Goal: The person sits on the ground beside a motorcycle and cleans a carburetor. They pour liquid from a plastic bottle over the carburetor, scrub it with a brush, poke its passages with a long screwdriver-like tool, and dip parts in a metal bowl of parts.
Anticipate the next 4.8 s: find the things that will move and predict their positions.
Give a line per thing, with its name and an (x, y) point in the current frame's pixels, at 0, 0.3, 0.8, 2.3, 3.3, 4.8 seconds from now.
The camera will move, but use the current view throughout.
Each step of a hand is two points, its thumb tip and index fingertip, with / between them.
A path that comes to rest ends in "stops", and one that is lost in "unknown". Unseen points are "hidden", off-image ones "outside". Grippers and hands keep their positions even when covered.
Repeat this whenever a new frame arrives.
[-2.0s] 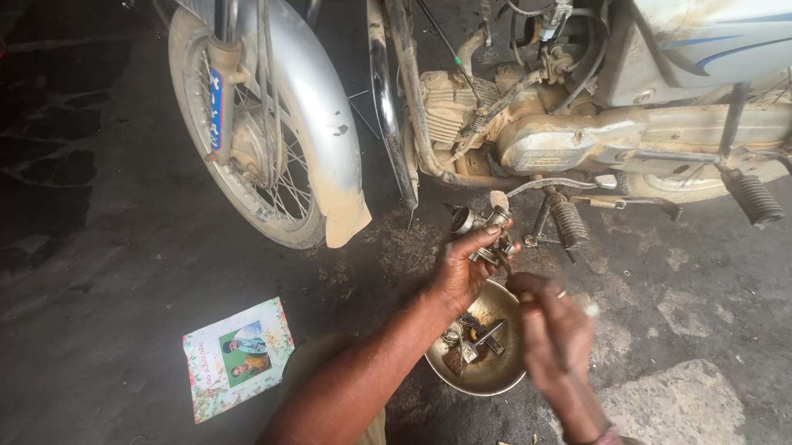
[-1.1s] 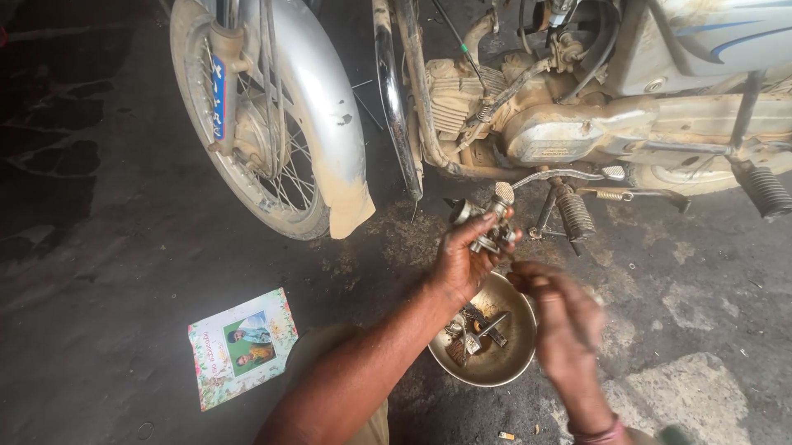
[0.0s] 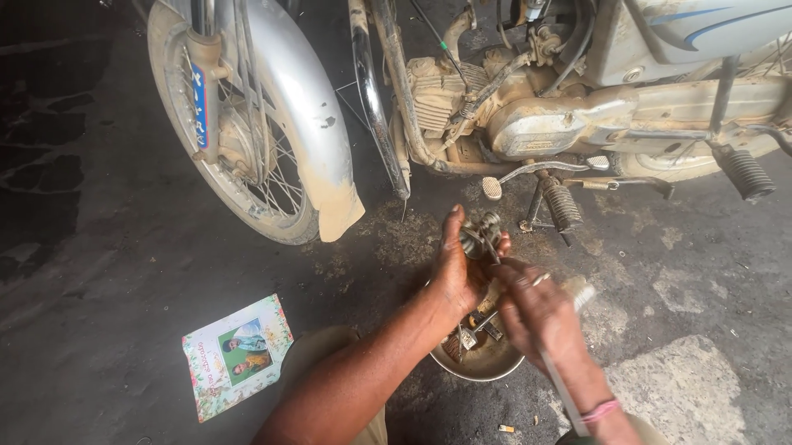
metal carburetor: (480, 235) (479, 231) (483, 232) (487, 226) (493, 237) (493, 248)
long green-handled screwdriver: (563, 393) (597, 371) (657, 370) (629, 390) (632, 383) (598, 397)
left hand: (454, 206)/(490, 223) (455, 204)/(482, 219) (456, 195)/(501, 225) (453, 209)/(498, 223) (478, 224)/(498, 233) (466, 225)/(493, 240)
right hand: (508, 285)/(498, 269) (537, 283)/(522, 273) (521, 297)/(506, 298) (512, 272)/(502, 262) (510, 275)/(506, 272) (494, 290)/(494, 277)

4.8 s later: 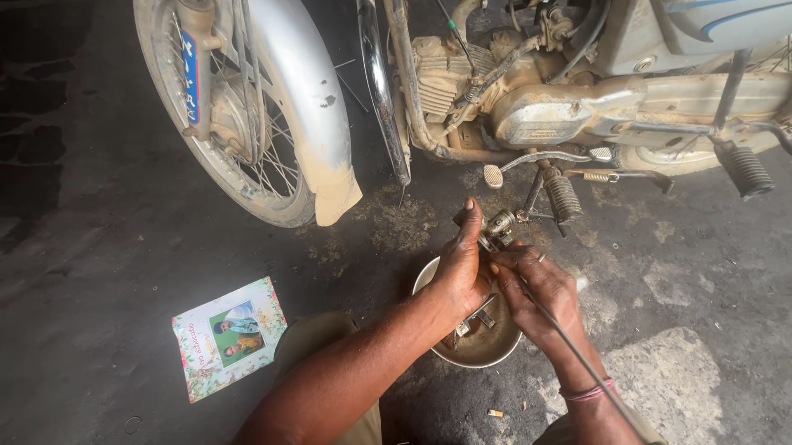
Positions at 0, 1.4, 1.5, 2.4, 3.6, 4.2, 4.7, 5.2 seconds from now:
metal carburetor: (493, 230) (474, 245) (476, 257) (471, 282) (495, 276) (498, 282) stops
long green-handled screwdriver: (603, 386) (695, 276) (577, 375) stops
clear plastic bottle: (574, 286) (574, 286) (574, 286) (574, 286) hidden (622, 311) (598, 301) (564, 344)
left hand: (466, 206)/(492, 222) (470, 213)/(477, 223) (474, 223)/(478, 233) (480, 248)/(477, 266) (503, 244)/(504, 254) (501, 253)/(502, 264) (502, 255)/(504, 270) (498, 257)/(511, 258)
right hand: (494, 273)/(494, 260) (634, 351)/(633, 359) (615, 428)/(623, 440) (631, 296)/(645, 295) unknown

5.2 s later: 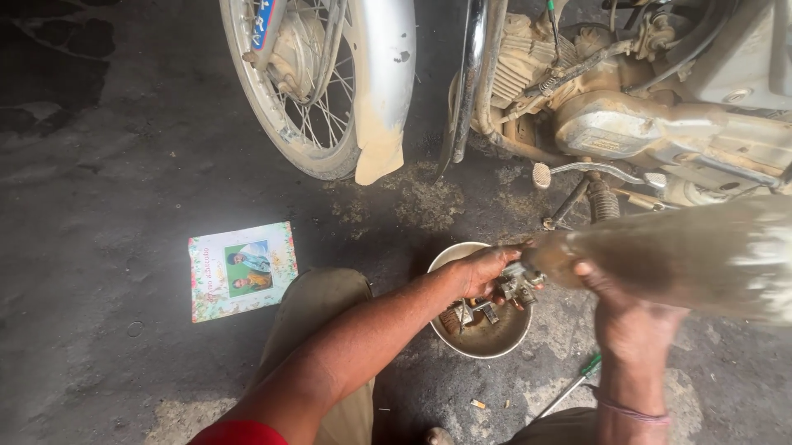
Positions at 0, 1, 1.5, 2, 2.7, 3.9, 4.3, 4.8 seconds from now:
metal carburetor: (517, 282) (515, 284) (527, 278) (521, 271) (526, 275) (520, 266) (517, 255) (519, 270)
clear plastic bottle: (681, 257) (648, 256) (675, 258) (689, 258) (729, 246) (694, 236) (703, 254) (691, 246)
left hand: (522, 251)/(533, 257) (527, 257)/(526, 276) (529, 247)/(535, 284) (528, 241)/(534, 261) (524, 299)/(528, 273) (522, 244)/(524, 263) (523, 283)/(517, 251) (525, 281)/(526, 271)
right hand: (584, 262)/(633, 236) (603, 259)/(630, 238) (608, 259)/(643, 237) (605, 263)/(677, 222) (607, 252)/(667, 225) (606, 240)/(650, 218) (609, 253)/(664, 242) (603, 242)/(649, 229)

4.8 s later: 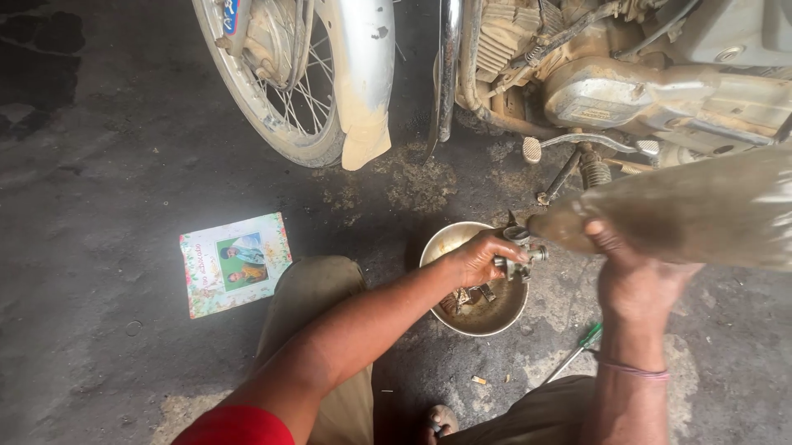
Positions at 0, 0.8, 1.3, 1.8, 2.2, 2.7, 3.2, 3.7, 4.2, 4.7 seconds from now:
metal carburetor: (519, 247) (538, 196) (528, 199) (547, 207) (549, 209) (549, 214) (546, 209) (587, 201) (506, 184) (541, 191)
clear plastic bottle: (681, 213) (736, 124) (744, 147) (746, 161) (779, 169) (764, 150) (671, 203) (727, 194) (654, 360) (664, 416)
left hand: (525, 258)/(526, 248) (543, 170)/(548, 184) (541, 203)/(537, 196) (556, 241)/(543, 188) (548, 242)/(559, 185) (541, 246)/(555, 192) (564, 194)/(543, 186) (601, 183)/(592, 180) (527, 211)/(502, 170) (556, 163)/(549, 176)
right hand: (599, 214)/(648, 196) (649, 144)/(711, 115) (638, 156)/(693, 140) (645, 169)/(705, 146) (671, 167)/(736, 147) (616, 177)/(714, 139) (600, 203)/(652, 164) (677, 178)/(707, 161) (585, 389)/(606, 388) (524, 417)/(524, 419)

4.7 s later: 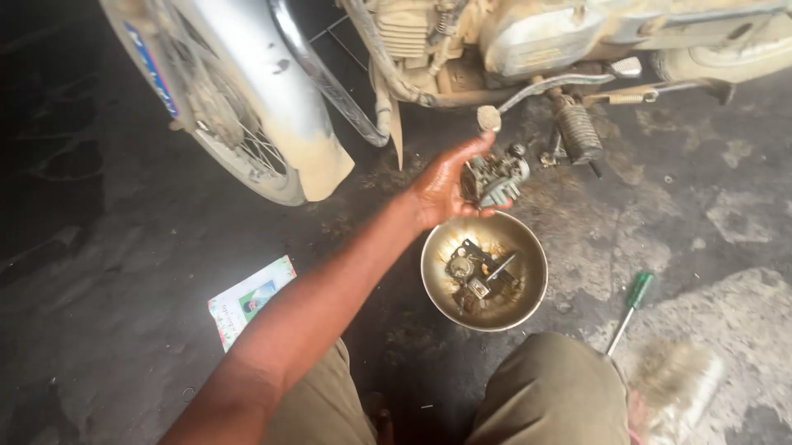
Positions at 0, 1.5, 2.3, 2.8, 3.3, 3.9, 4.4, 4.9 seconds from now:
metal carburetor: (495, 177) (459, 185) (473, 156) (475, 135) (477, 136) (471, 135) (469, 144) (476, 144)
long green-handled screwdriver: (626, 318) (662, 326) (669, 330) (676, 295) (646, 317) (680, 300) (687, 287) (665, 310)
left hand: (495, 144)/(504, 157) (442, 173)/(466, 165) (448, 141)/(482, 131) (449, 116)/(490, 114) (448, 120)/(483, 113) (446, 119)/(476, 111) (447, 124)/(482, 117) (445, 131)/(476, 123)
right hand: (608, 409)/(610, 410) (470, 243)/(470, 227) (485, 223)/(485, 217) (478, 206)/(481, 195) (478, 201)/(479, 192) (486, 197)/(491, 190) (484, 203)/(491, 198) (485, 201)/(490, 198)

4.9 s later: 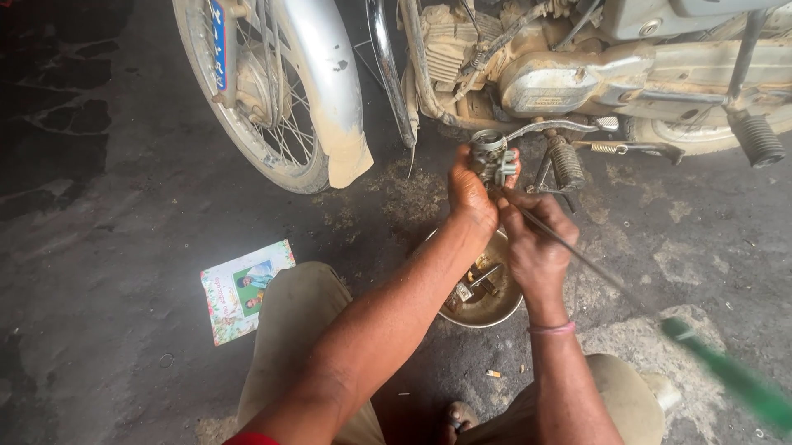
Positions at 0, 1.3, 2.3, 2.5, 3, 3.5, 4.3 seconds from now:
long green-handled screwdriver: (637, 303) (650, 289) (673, 278) (652, 324) (600, 343) (625, 341) (670, 276)
left hand: (467, 145)/(495, 142) (462, 146)/(495, 144) (472, 147)/(504, 147) (464, 146)/(496, 145) (459, 128)/(494, 130) (463, 136)/(488, 136) (470, 151)/(498, 153)
right hand: (506, 203)/(510, 201) (492, 213)/(498, 211) (534, 212)/(519, 205) (528, 208)/(511, 200) (526, 207)/(513, 206) (526, 212)/(511, 206) (539, 199)/(514, 206)

